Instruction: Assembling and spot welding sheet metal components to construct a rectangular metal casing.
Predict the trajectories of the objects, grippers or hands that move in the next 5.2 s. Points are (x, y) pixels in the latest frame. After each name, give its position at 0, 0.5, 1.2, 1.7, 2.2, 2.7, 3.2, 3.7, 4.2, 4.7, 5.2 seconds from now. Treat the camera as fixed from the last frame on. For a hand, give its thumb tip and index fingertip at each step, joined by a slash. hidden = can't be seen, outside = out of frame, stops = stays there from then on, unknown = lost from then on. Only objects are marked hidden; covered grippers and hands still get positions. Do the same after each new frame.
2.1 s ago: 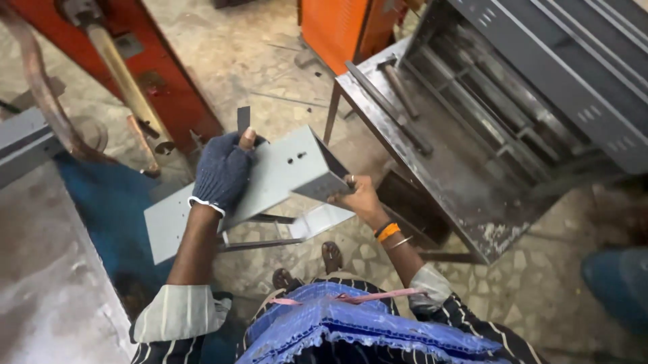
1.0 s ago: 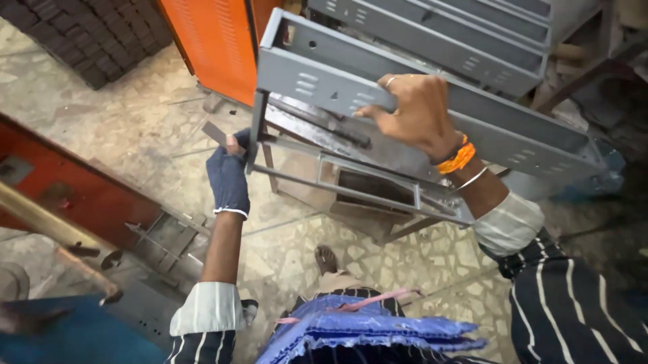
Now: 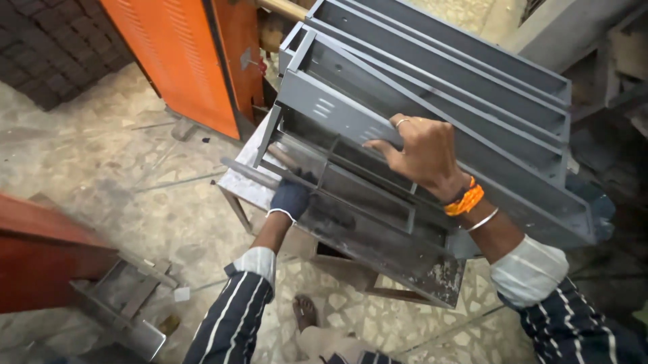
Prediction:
grey sheet metal casing frame: (400, 157) (400, 149) (402, 166) (387, 201) stops
long flat file with black handle: (278, 188) (278, 188) (278, 188) (278, 188) (278, 217) (128, 330) outside outside outside outside outside
small flat metal strip: hidden hidden (299, 197) (265, 243) (224, 300) outside outside outside outside outside outside
hammer with wooden handle: (286, 160) (266, 168) (280, 190) stops
left hand: (309, 191)/(313, 179) (298, 196)/(300, 184) (294, 201)/(296, 180) (300, 211)/(293, 196) (233, 300)/(238, 307) outside outside outside outside outside outside
right hand: (367, 146)/(393, 127) (365, 135)/(388, 117) (336, 134)/(357, 118) (327, 163)/(333, 144) (319, 255)/(319, 236) outside/(212, 340) outside outside outside outside outside

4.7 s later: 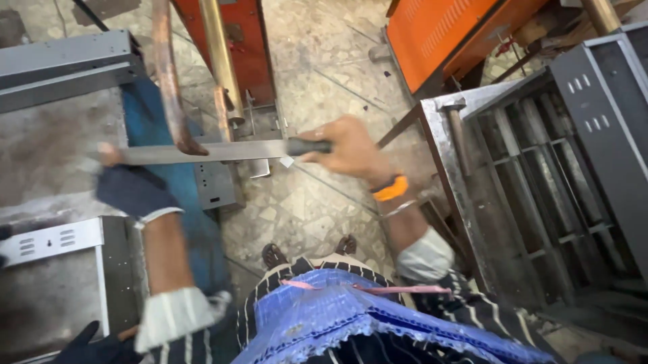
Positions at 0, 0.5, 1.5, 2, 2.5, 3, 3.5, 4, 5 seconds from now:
grey sheet metal casing frame: (56, 293) (56, 293) (56, 293) (56, 293) (56, 293) (56, 293) (56, 293) (56, 293) (17, 308)
long flat file with black handle: (215, 152) (218, 154) (233, 129) (156, 166) (309, 191) (453, 138) (454, 139) (457, 145) (457, 145)
small flat metal strip: (91, 159) (94, 178) (83, 162) outside (239, 179) (358, 172) (364, 171) (332, 179) hidden
left hand: (146, 156)/(165, 167) (162, 156)/(178, 167) (132, 185)/(151, 195) (119, 182)/(139, 194) (245, 174)/(255, 181) (373, 176)/(375, 185) (376, 171)/(377, 184) (339, 178)/(349, 188) (146, 250)/(141, 262)
right hand: (303, 161)/(299, 136) (306, 159)/(296, 134) (329, 133)/(322, 105) (268, 170)/(258, 143) (362, 221)/(365, 204) (449, 179)/(462, 173) (461, 177)/(468, 172) (407, 167)/(411, 163) (287, 230)/(286, 225)

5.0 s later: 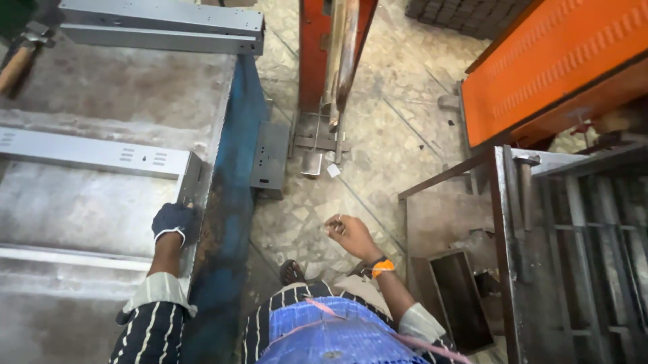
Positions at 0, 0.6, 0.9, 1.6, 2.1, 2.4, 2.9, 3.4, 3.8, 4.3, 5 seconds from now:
grey sheet metal casing frame: (91, 207) (128, 208) (235, 223) (573, 267) (583, 278) (531, 262) (438, 219) (434, 190) (410, 175) (405, 162) (392, 176)
small flat metal strip: hidden hidden hidden (425, 205) (412, 245) (370, 245) (361, 214) (338, 183) (309, 138) (311, 134) (329, 119)
left hand: (193, 203)/(184, 213) (249, 203)/(238, 205) (340, 218)/(335, 212) (433, 209)/(420, 228) (421, 241)/(421, 258) (378, 244)/(387, 255) (368, 214)/(370, 233) (338, 174)/(343, 186) (317, 139)/(317, 132) (317, 132)/(317, 121) (329, 117)/(328, 100)
right hand: (328, 232)/(327, 226) (348, 229)/(347, 223) (353, 209)/(351, 200) (431, 209)/(416, 196) (433, 221)/(412, 203) (406, 201)/(385, 187) (384, 176)/(385, 148) (361, 197)/(372, 136) stops

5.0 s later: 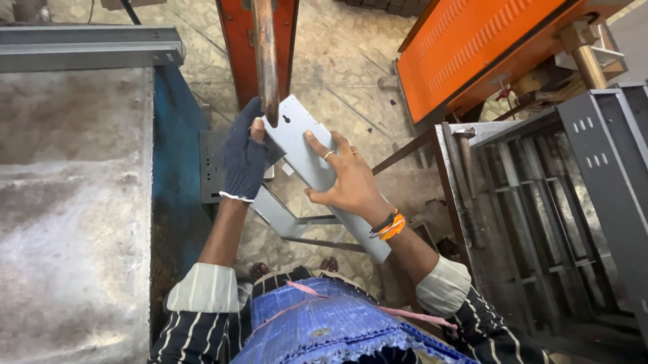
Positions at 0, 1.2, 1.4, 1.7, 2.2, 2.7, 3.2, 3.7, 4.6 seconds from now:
grey sheet metal casing frame: (314, 182) (314, 183) (314, 185) (316, 182) (327, 178) (329, 181) (332, 183) (336, 186) (341, 181)
left hand: (258, 119)/(255, 102) (263, 117)/(266, 108) (261, 118)/(263, 109) (272, 160)/(258, 109) (293, 149)/(258, 114) (296, 145)/(258, 116) (291, 152)/(261, 122) (284, 142)/(261, 122) (284, 141)/(263, 124)

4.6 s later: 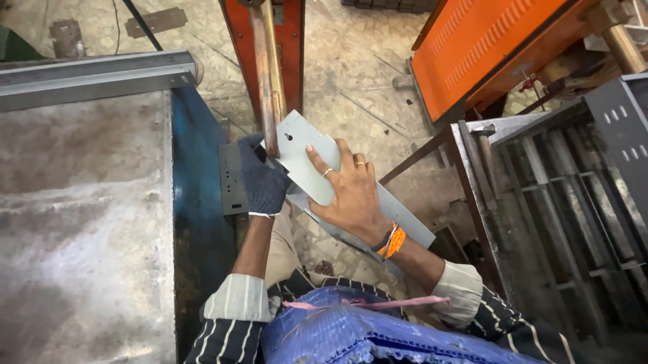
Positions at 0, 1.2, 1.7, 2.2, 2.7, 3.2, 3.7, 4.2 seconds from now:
grey sheet metal casing frame: (344, 192) (335, 185) (352, 178) (352, 181) (343, 195) (338, 198) (366, 239) (400, 279)
left hand: (286, 154)/(263, 139) (284, 152)/(255, 130) (303, 178)/(264, 150) (306, 178)/(264, 159) (311, 172)/(273, 138) (302, 178)/(289, 136) (314, 221)/(296, 178) (323, 241)/(321, 228)
right hand: (313, 203)/(306, 149) (304, 197)/(310, 128) (324, 196)/(307, 148) (329, 201)/(307, 153) (325, 203)/(316, 151) (320, 206)/(358, 145) (338, 250)/(371, 190) (367, 288)/(403, 225)

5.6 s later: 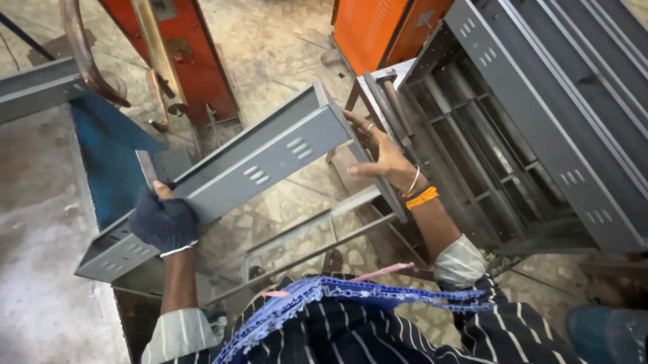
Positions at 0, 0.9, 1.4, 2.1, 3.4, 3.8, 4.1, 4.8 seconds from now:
grey sheet metal casing frame: (248, 202) (153, 214) (193, 217) (185, 253) (128, 211) (119, 186) (117, 181) (110, 187)
small flat metal strip: (148, 169) (203, 167) outside (171, 187) (58, 151) (55, 125) (58, 118) (59, 132)
left hand: (158, 181)/(164, 199) (209, 181)/(206, 186) outside (160, 197)/(168, 213) (55, 164)/(82, 172) (51, 138)/(79, 152) (53, 129)/(75, 148) (55, 147)/(83, 155)
right hand: (352, 170)/(343, 114) (220, 215)/(233, 215) (238, 221)/(255, 209) (281, 216)/(276, 195) (141, 182)/(146, 110) (133, 164)/(140, 93) (130, 160)/(136, 97) (135, 168)/(140, 98)

